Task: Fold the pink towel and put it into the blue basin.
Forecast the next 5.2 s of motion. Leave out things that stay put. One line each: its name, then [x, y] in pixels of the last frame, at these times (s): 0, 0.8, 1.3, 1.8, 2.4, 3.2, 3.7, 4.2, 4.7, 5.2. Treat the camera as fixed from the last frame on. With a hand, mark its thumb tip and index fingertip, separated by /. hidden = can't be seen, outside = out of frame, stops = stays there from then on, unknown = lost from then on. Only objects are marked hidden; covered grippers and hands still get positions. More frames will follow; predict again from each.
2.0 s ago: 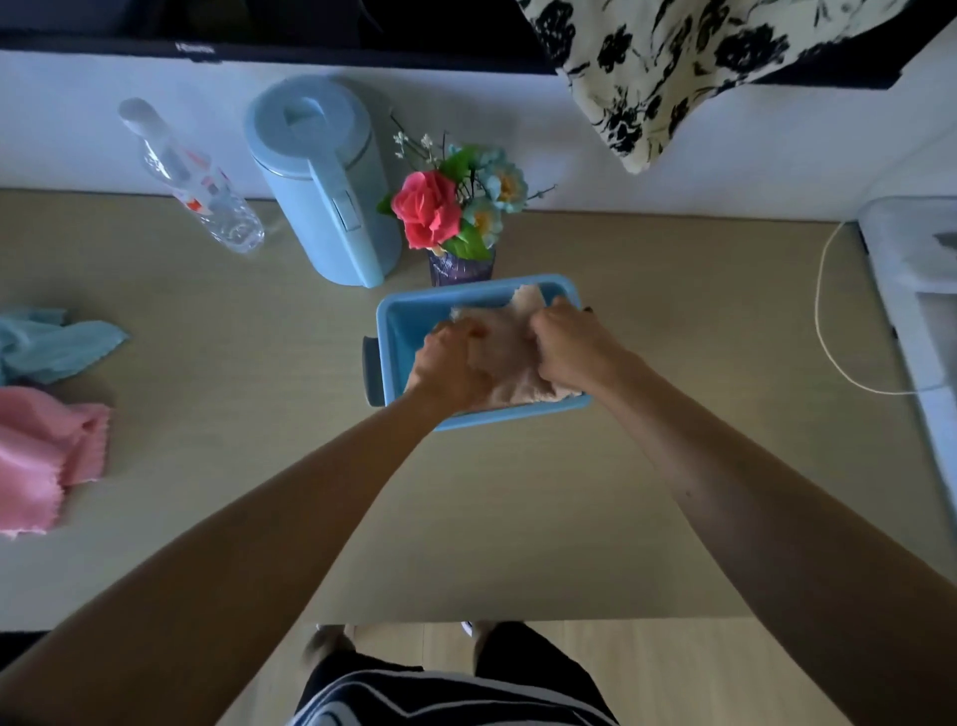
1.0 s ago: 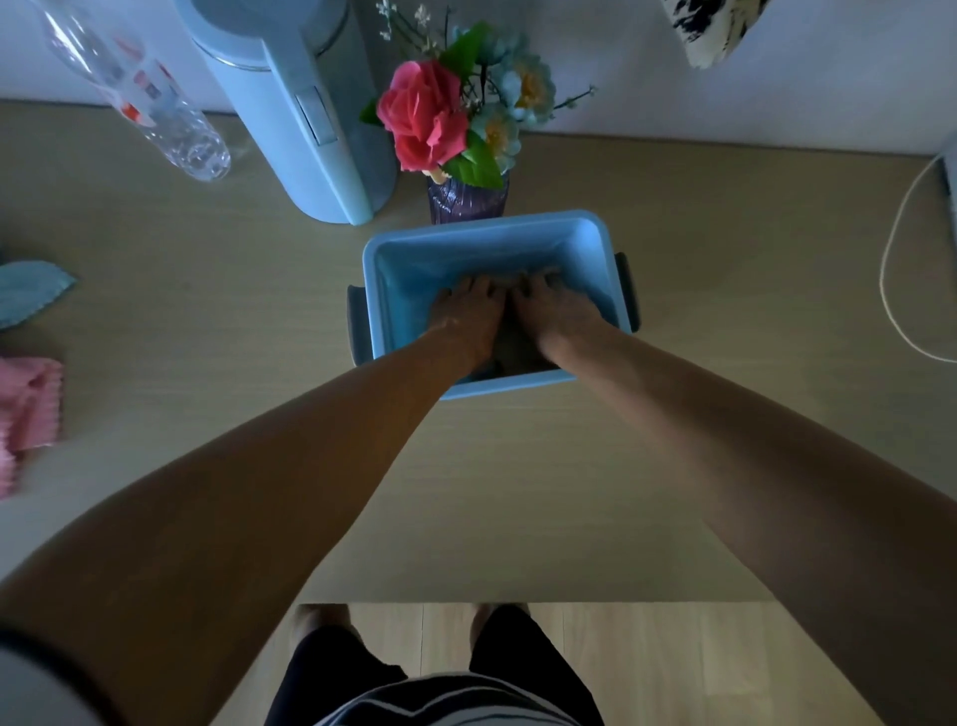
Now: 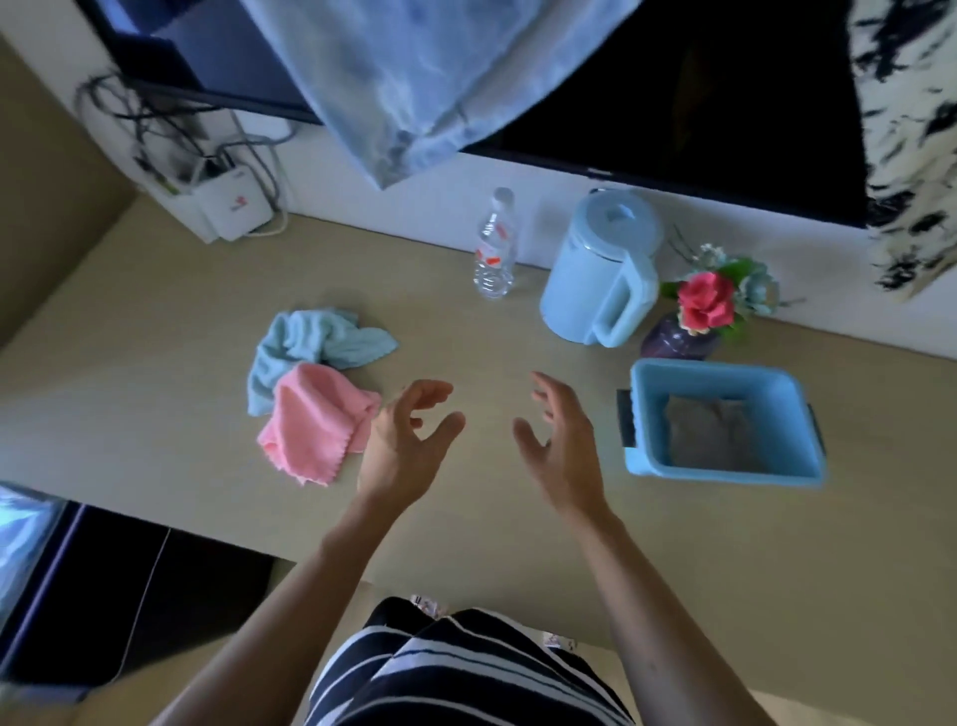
pink towel: [317, 421] [345, 403] [437, 436] [482, 415] [486, 391] [475, 465] [470, 487] [473, 483] [473, 479] [480, 459]
left hand: [459, 415]/[451, 393] [338, 419]/[342, 413] [397, 365]/[406, 326] [401, 341]/[428, 322] [384, 298]/[388, 300] [367, 474]/[371, 474] [409, 422]/[410, 422] [413, 407]/[418, 402] [454, 500]/[445, 445] [459, 432]/[482, 392]
right hand: [518, 421]/[533, 374] [435, 442]/[439, 402] [430, 395]/[424, 390] [552, 417]/[525, 405] [606, 362]/[594, 360] [549, 549]/[548, 556] [564, 490]/[567, 499] [569, 467]/[569, 465] [477, 521]/[511, 465] [474, 535]/[505, 500]

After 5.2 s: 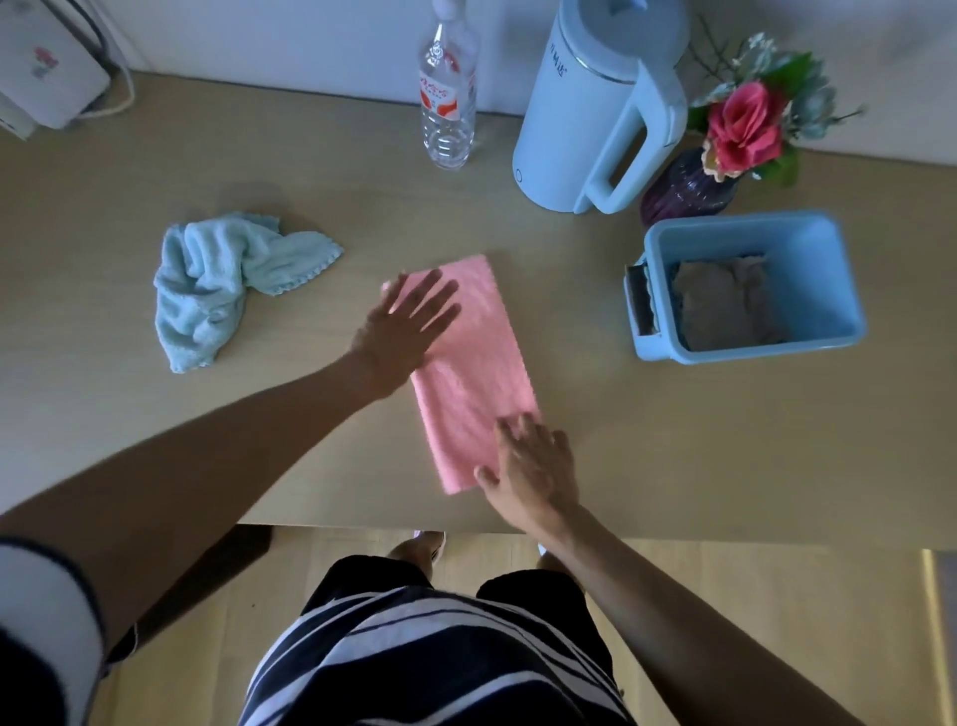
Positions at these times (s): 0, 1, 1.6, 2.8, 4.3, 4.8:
pink towel: [467, 371] [480, 403] [477, 397] [480, 399] [771, 293] [738, 293]
left hand: [438, 349]/[458, 297] [438, 411]/[433, 416] [426, 383]/[423, 349] [471, 386]/[471, 339] [756, 319]/[744, 271] [729, 337]/[709, 284]
right hand: [478, 461]/[505, 415] [497, 443]/[501, 406] [524, 381]/[524, 377] [485, 429]/[527, 371] [815, 297]/[792, 280] [790, 302]/[770, 259]

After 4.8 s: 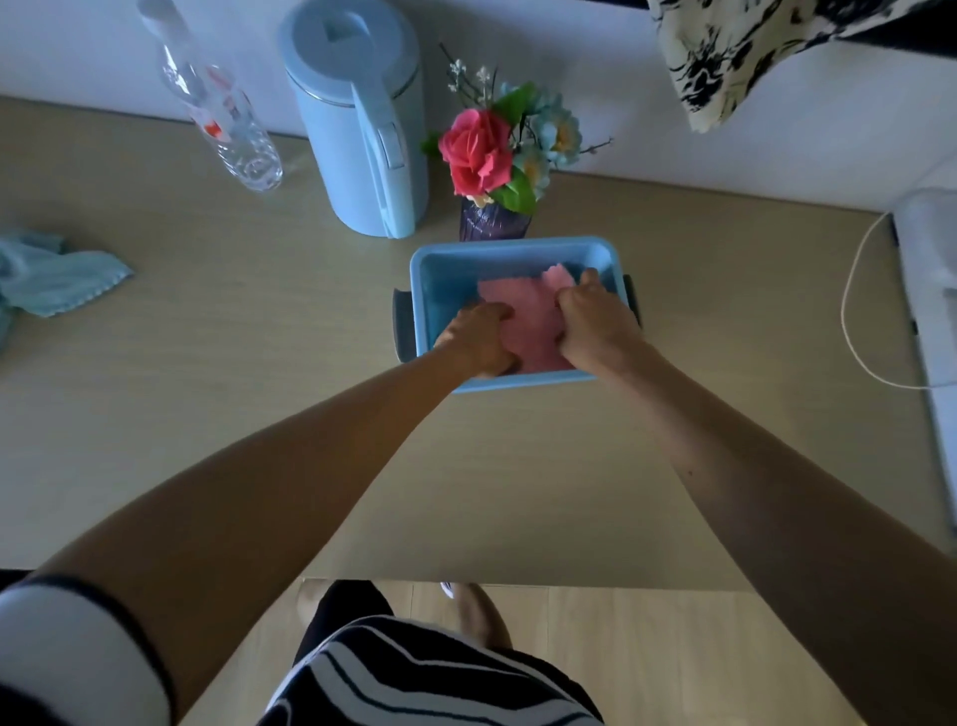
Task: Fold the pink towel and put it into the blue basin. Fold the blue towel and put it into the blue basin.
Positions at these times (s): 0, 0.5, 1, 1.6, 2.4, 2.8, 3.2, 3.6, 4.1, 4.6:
light blue towel: [45, 278] [45, 278] [45, 278] [45, 278] [91, 297] [117, 386] [102, 369] [139, 351] [183, 341] [184, 298]
left hand: [518, 365]/[509, 310] [506, 354]/[511, 317] [428, 317]/[416, 272] [81, 368]/[69, 332] outside outside outside outside outside outside
right hand: [575, 330]/[560, 286] [558, 329]/[547, 313] [508, 283]/[530, 231] [128, 350]/[174, 278] [81, 400]/[124, 299] outside outside outside outside [137, 246]/[59, 233]

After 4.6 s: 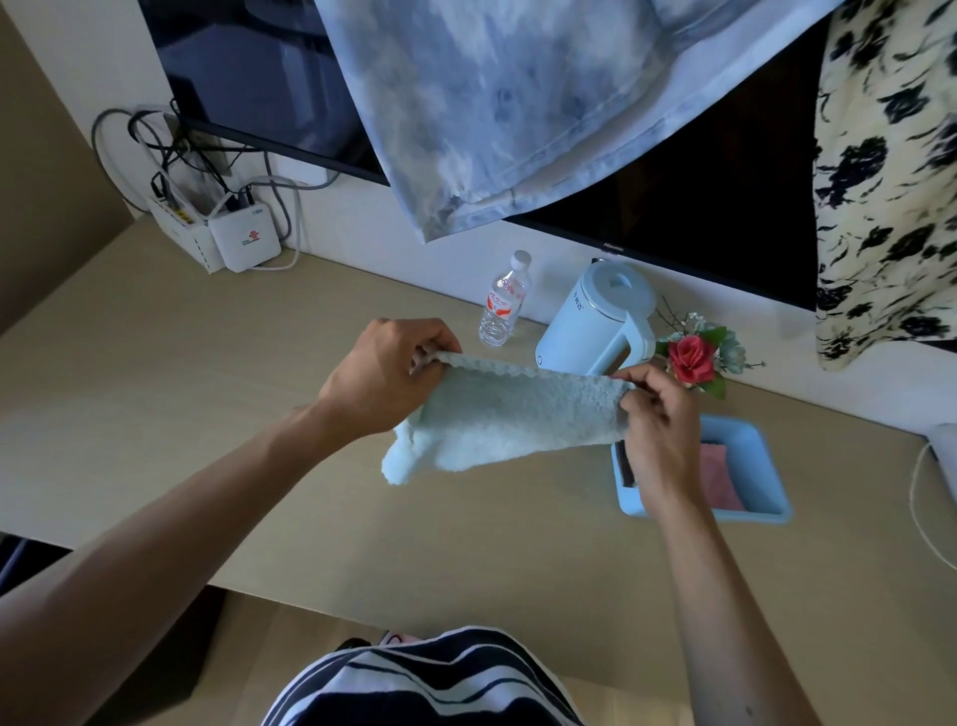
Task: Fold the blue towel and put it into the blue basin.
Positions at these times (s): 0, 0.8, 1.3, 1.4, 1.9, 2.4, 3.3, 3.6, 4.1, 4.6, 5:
light blue towel: [508, 415] [508, 388] [463, 477] [456, 500] [455, 495] [453, 495] [452, 485] [460, 517] [460, 519] [477, 495] [476, 503]
left hand: [429, 360]/[453, 359] [412, 329]/[425, 321] [369, 518]/[380, 513] [370, 522]/[378, 519] [389, 451]/[385, 454] [390, 462]/[394, 433] [396, 510]/[386, 475] [407, 561]/[398, 564] [399, 564]/[423, 555] [435, 552]/[423, 534] [454, 501]/[450, 492]
right hand: [625, 395]/[606, 384] [643, 394]/[639, 382] [558, 555]/[550, 547] [551, 561]/[545, 555] [541, 469]/[544, 483] [542, 466]/[557, 457] [481, 521]/[483, 470] [453, 623]/[440, 576] [445, 649]/[450, 618] [510, 508]/[517, 532] [508, 499]/[510, 502]

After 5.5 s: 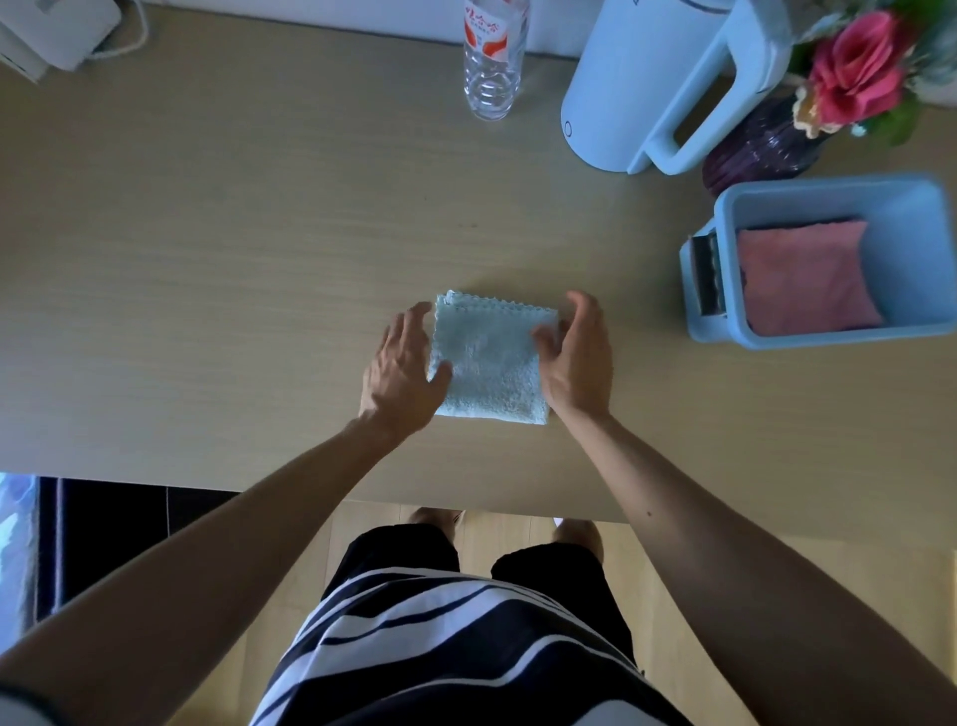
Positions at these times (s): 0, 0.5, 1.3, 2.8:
light blue towel: [492, 359] [493, 353] [501, 366] [839, 264]
left hand: [446, 361]/[430, 308] [495, 393]/[483, 332] [509, 347]/[492, 337] [813, 293]/[797, 250]
right hand: [543, 325]/[566, 305] [496, 389]/[532, 338] [563, 384]/[620, 327] [903, 278]/[872, 246]

